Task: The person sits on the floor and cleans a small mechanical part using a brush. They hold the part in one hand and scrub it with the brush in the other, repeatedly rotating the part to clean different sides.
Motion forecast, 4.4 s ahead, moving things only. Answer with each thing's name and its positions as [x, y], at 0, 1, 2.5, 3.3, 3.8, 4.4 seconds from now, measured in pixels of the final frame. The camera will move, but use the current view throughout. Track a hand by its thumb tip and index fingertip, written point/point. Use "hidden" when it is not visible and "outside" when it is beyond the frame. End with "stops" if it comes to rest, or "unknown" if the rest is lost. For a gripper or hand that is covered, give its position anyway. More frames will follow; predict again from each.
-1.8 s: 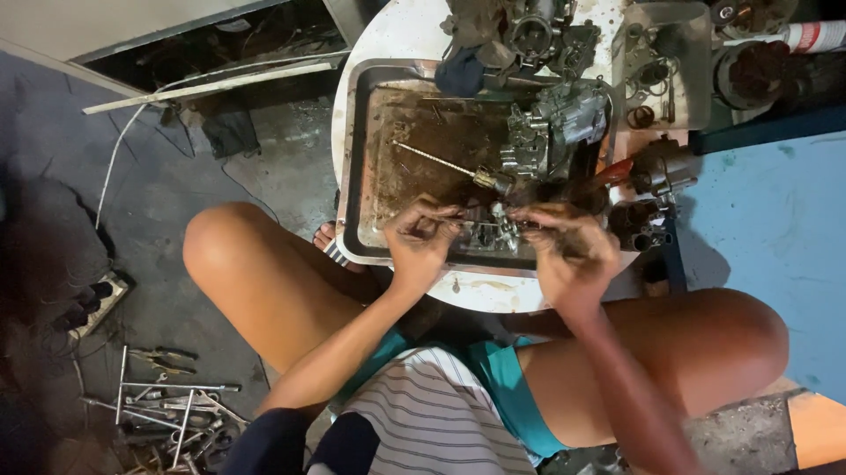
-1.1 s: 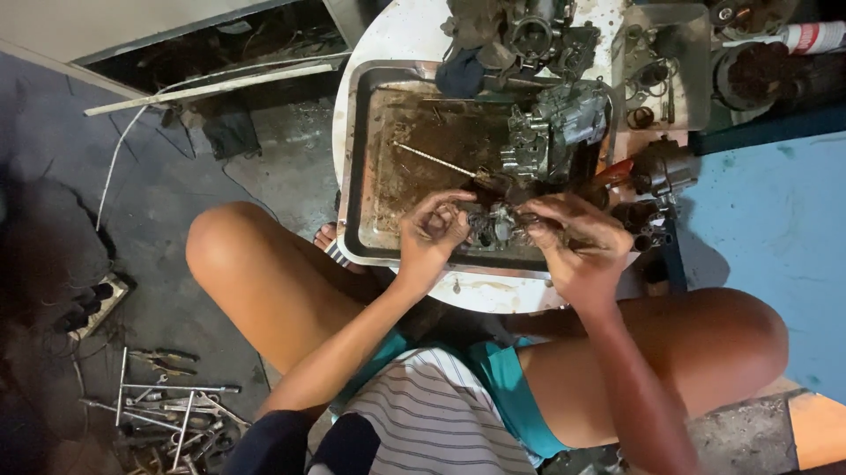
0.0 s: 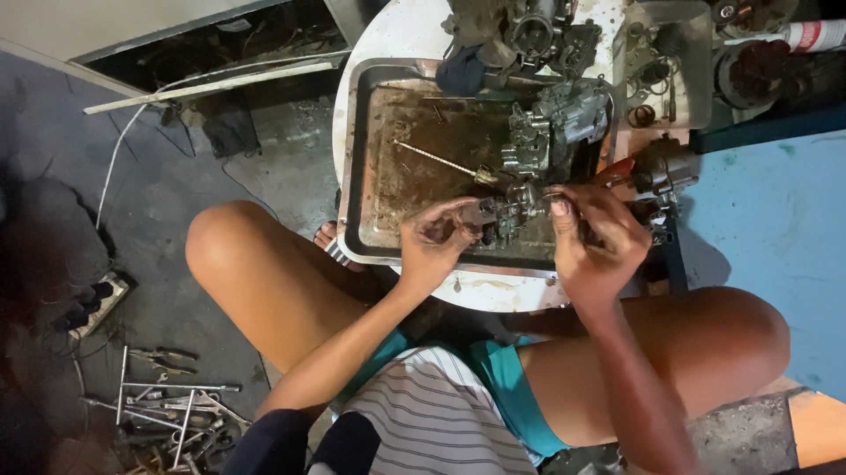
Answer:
small metal carburetor slide and linkage: [506, 206] [506, 208] [506, 207] [474, 201] [481, 211] [490, 203]
paintbrush with yellow and red handle: [604, 178] [604, 178] [604, 178] [609, 186] [623, 191] [658, 205]
left hand: [472, 225]/[474, 199] [456, 212]/[469, 241] [496, 230]/[497, 177] [459, 193]/[464, 157] [477, 203]/[482, 170] [481, 212]/[480, 191]
right hand: [554, 194]/[557, 196] [557, 189]/[555, 209] [530, 202]/[532, 204] [589, 172]/[611, 155] [630, 182]/[637, 190] [704, 210]/[699, 205]

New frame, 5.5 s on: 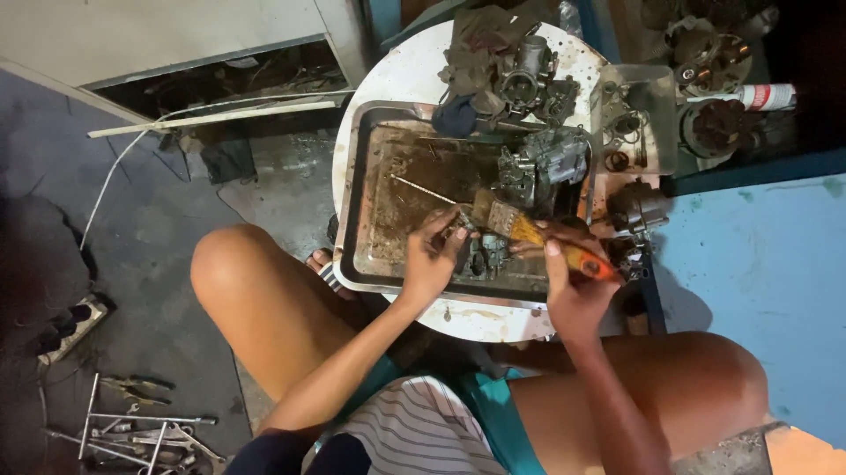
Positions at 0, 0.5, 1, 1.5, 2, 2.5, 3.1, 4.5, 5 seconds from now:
small metal carburetor slide and linkage: [465, 226] [464, 222] [456, 210] [448, 221] [444, 224] [446, 229] [466, 244] [433, 199] [444, 202]
paintbrush with yellow and red handle: [539, 237] [527, 243] [522, 244] [507, 247] [508, 256] [524, 275] [556, 279] [511, 236] [513, 241]
left hand: [461, 228]/[458, 207] [463, 226]/[460, 206] [450, 216]/[454, 194] [442, 217]/[448, 195] [440, 210]/[443, 188] [430, 229]/[427, 206] [454, 229]/[449, 205] [416, 190]/[423, 170] [434, 199]/[428, 198]
right hand: [546, 243]/[555, 246] [532, 250]/[539, 252] [529, 260]/[533, 263] [506, 257]/[508, 258] [515, 266]/[512, 264] [528, 274]/[523, 274] [565, 282]/[575, 292] [517, 235]/[518, 238] [524, 248]/[525, 249]

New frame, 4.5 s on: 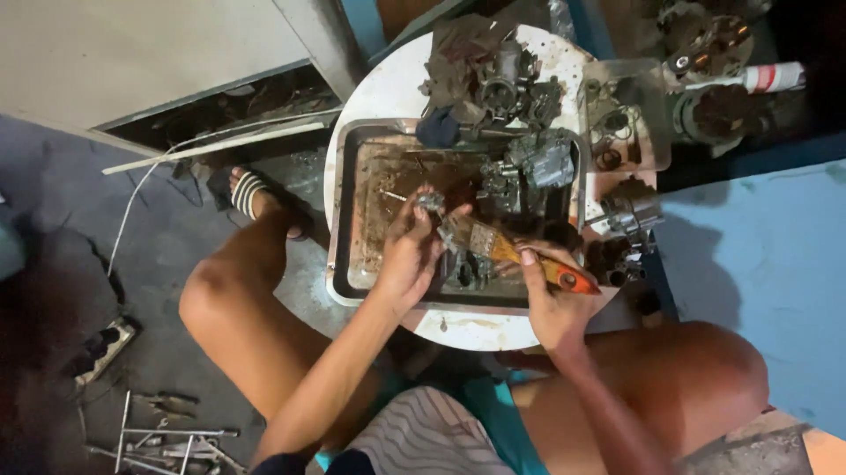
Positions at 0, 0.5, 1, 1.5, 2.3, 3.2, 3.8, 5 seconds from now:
small metal carburetor slide and linkage: [438, 214] [449, 215] [456, 227] [447, 219] [443, 223] [489, 235] [487, 233] [472, 222]
paintbrush with yellow and red handle: [516, 253] [518, 259] [533, 261] [547, 250] [555, 246] [573, 249] [562, 255] [558, 253]
left hand: [420, 205]/[428, 184] [439, 213]/[433, 211] [439, 212]/[422, 229] [428, 192]/[418, 209] [422, 201]/[436, 192] [477, 222]/[497, 218] [468, 228]/[488, 226] [478, 231]/[470, 214]
right hand: [522, 253]/[523, 255] [529, 265]/[531, 266] [539, 267]/[545, 271] [558, 261]/[564, 270] [573, 261]/[582, 263] [592, 267]/[609, 267] [579, 262]/[585, 267] [573, 259]/[582, 258]

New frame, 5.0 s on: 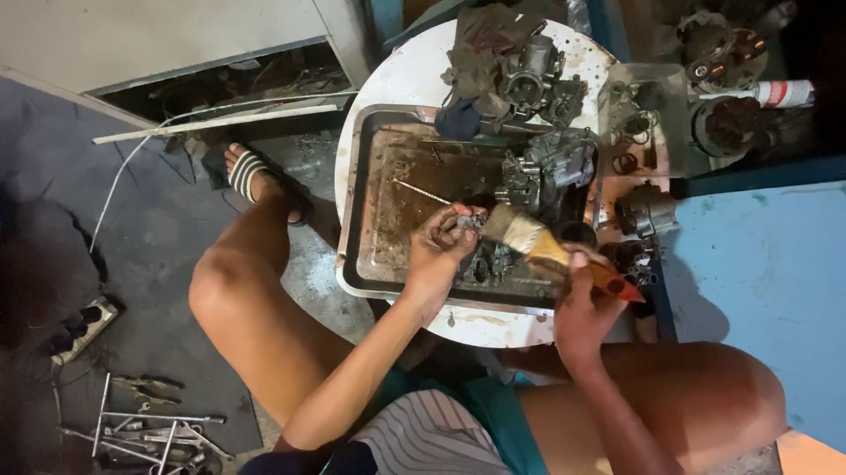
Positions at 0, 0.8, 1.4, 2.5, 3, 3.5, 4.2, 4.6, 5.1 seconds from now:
paintbrush with yellow and red handle: [555, 253] [570, 243] [553, 251] [544, 261] [566, 254] [545, 262] [569, 264] [567, 268] [573, 272]
left hand: [475, 232]/[466, 215] [475, 234]/[472, 213] [456, 219]/[456, 205] [432, 212]/[444, 195] [434, 214]/[446, 195] [434, 215]/[448, 194] [429, 211]/[442, 192] [431, 213]/[444, 193] [441, 215]/[450, 193]
right hand: [570, 260]/[579, 258] [586, 250]/[609, 251] [551, 255]/[576, 245] [549, 255]/[579, 262] [570, 254]/[585, 256] [561, 269]/[567, 268] [585, 272]/[594, 276] [578, 273]/[587, 277] [591, 286]/[602, 293]

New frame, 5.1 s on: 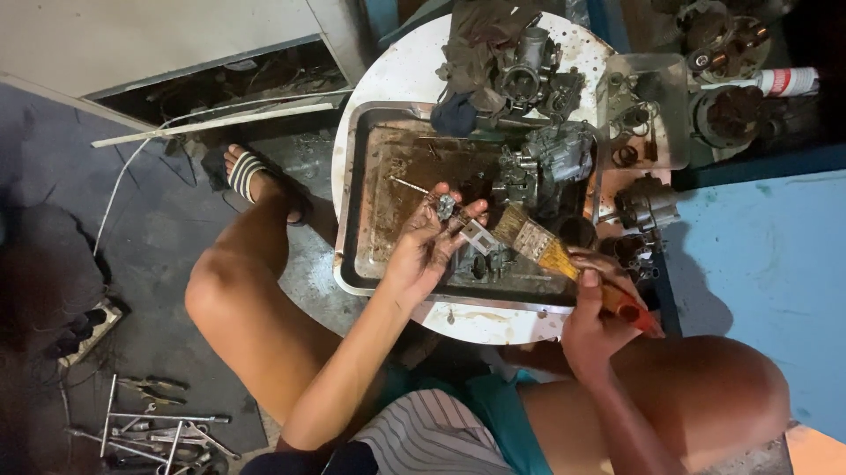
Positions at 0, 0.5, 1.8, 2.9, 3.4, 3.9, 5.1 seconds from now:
small metal carburetor slide and linkage: [464, 224] [464, 217] [447, 236] [448, 235] [451, 227] [453, 219] [464, 219]
paintbrush with yellow and red handle: [572, 267] [572, 260] [528, 263] [536, 252] [548, 247] [538, 244] [554, 250]
left hand: [437, 211]/[447, 188] [436, 207]/[441, 187] [431, 205]/[432, 230] [441, 196]/[431, 229] [421, 201]/[422, 227] [453, 206]/[441, 217] [456, 213]/[457, 220]
right hand: [591, 280]/[602, 287] [588, 271]/[605, 285] [531, 275]/[554, 280] [532, 249]/[541, 253] [553, 249]/[559, 248] [542, 237]/[558, 243] [557, 254]/[588, 260]

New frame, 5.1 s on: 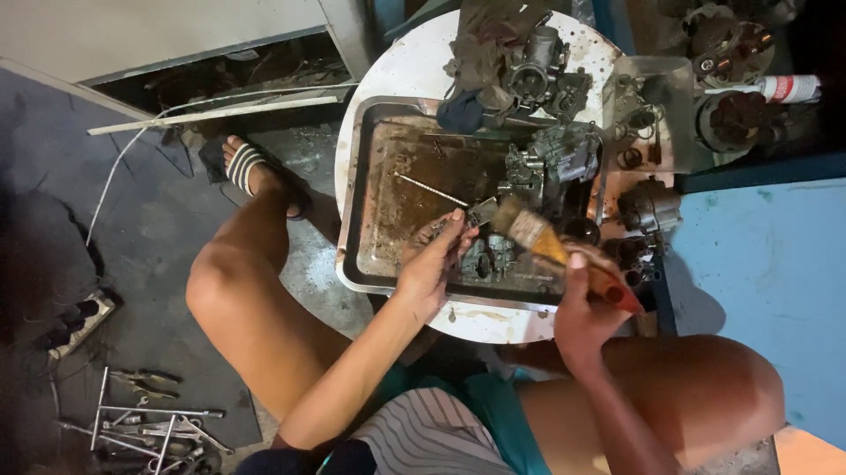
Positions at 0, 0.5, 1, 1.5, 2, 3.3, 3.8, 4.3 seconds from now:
paintbrush with yellow and red handle: [559, 252] [548, 255] [558, 250] [542, 248] [552, 250] [536, 258] [526, 255] [527, 261]
left hand: [462, 212]/[462, 219] [464, 216]/[466, 229] [463, 216]/[467, 228] [462, 217]/[462, 223] [461, 220]/[464, 219] [448, 213]/[464, 224] stops
right hand: [563, 256]/[592, 263] [553, 252]/[565, 259] [575, 261]/[586, 267] [545, 250]/[562, 256] [566, 254]/[587, 260] [538, 265]/[534, 261] [525, 261]/[521, 256] [535, 269]/[531, 266]

